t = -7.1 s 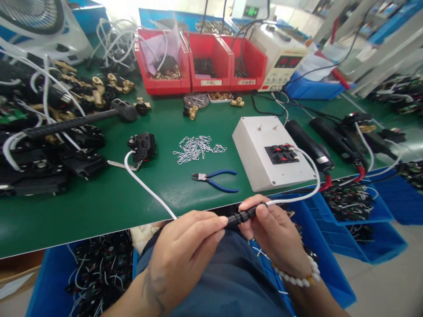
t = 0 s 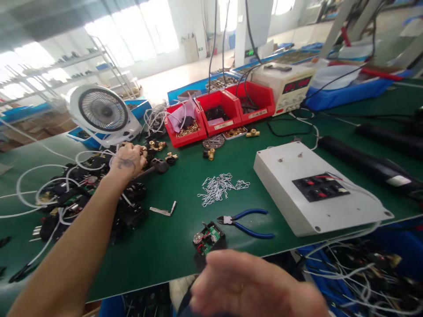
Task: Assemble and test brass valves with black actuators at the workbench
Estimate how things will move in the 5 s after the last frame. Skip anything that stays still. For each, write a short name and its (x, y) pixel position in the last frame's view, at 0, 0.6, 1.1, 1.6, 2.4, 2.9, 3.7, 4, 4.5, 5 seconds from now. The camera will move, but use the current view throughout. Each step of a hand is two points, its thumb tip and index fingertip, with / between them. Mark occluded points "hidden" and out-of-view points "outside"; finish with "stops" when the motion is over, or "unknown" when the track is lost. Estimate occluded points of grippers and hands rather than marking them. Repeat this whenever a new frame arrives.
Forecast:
brass valve with black collar: hidden hidden (184, 245) (215, 262) (200, 265) (194, 260) (197, 265) (197, 273) stops
blue-handled cutting pliers: (242, 222) (242, 222) (242, 222) (242, 222) (252, 231) (284, 249) (244, 287) (240, 290) (236, 287) (237, 279)

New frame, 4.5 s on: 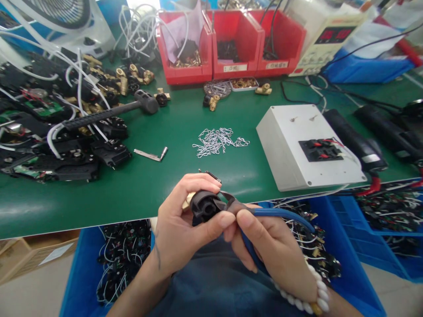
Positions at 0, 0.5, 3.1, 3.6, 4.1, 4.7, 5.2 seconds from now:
black actuator with white cable: (209, 174) (209, 174) (208, 180) (221, 164) (236, 180) (201, 168) (203, 168)
brass valve with black collar: (204, 207) (205, 208) (225, 215) (229, 194) (249, 216) (211, 185) (212, 188)
blue-handled cutting pliers: (251, 218) (252, 212) (242, 176) stops
left hand: (234, 213)/(219, 193) (234, 216)/(221, 199) (198, 191)/(201, 149) (234, 206)/(205, 155) (247, 221)/(229, 171) (212, 193)/(195, 165) (212, 196)/(196, 164)
right hand: (240, 208)/(229, 245) (241, 197)/(229, 230) (233, 215)/(215, 198) (239, 191)/(226, 179) (280, 159)/(240, 153) (247, 143)/(247, 135) (242, 153)/(240, 152)

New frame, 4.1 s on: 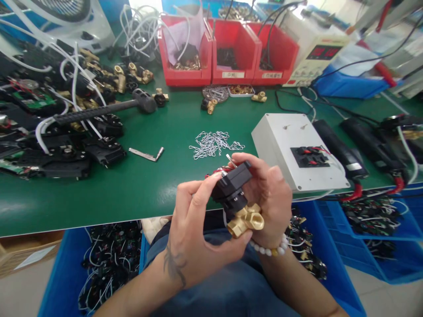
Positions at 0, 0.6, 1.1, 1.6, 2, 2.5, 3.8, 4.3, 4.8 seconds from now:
black actuator with white cable: (231, 181) (197, 169) (199, 170) (202, 171) (209, 172) stops
brass valve with black collar: (243, 217) (206, 187) (207, 189) (210, 193) (217, 194) (217, 195) (213, 194) stops
blue-handled cutting pliers: (237, 178) (237, 178) (237, 178) (237, 178) hidden hidden (323, 152) (331, 146) (240, 181)
silver retaining clip: hidden hidden (234, 153) (233, 152) (214, 176) (208, 180) stops
left hand: (240, 222)/(225, 173) (207, 194)/(192, 166) (207, 197)/(192, 165) (212, 199)/(196, 163) (219, 198)/(205, 161) (220, 199)/(204, 162) (213, 197)/(202, 162) stops
right hand: (274, 163)/(236, 155) (243, 146)/(243, 139) (237, 156)/(235, 155) (237, 153)/(234, 154) (225, 172)/(218, 170) (218, 173)/(210, 181) (304, 154)/(293, 136) (299, 150)/(292, 123) (248, 180)/(238, 169)

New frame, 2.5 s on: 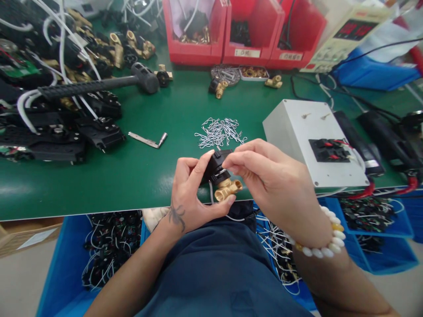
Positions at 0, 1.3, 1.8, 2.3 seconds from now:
blue-handled cutting pliers: hidden (401, 140) (406, 133) (256, 174)
right hand: (233, 164)/(222, 172) (354, 144)/(340, 120) (340, 140)/(339, 103) (264, 173)/(252, 161)

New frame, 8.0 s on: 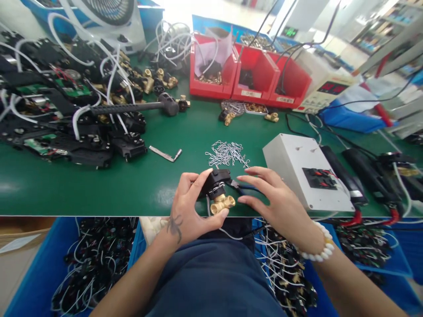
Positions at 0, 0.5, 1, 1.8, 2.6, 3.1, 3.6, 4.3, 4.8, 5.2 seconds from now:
blue-handled cutting pliers: (246, 188) (244, 191) (240, 196) stops
black mallet: (156, 106) (156, 106) (157, 106) (242, 149) (270, 179) (412, 128) (255, 185) (257, 187) (331, 156) (373, 128)
right hand: (239, 196)/(239, 182) (226, 186)/(223, 194) (146, 111)/(143, 98) (257, 164)/(260, 175) (306, 194)/(306, 221) (377, 174)/(322, 210) (310, 190)/(308, 227) (301, 186)/(304, 228) (281, 188)/(289, 223) (268, 192)/(278, 232)

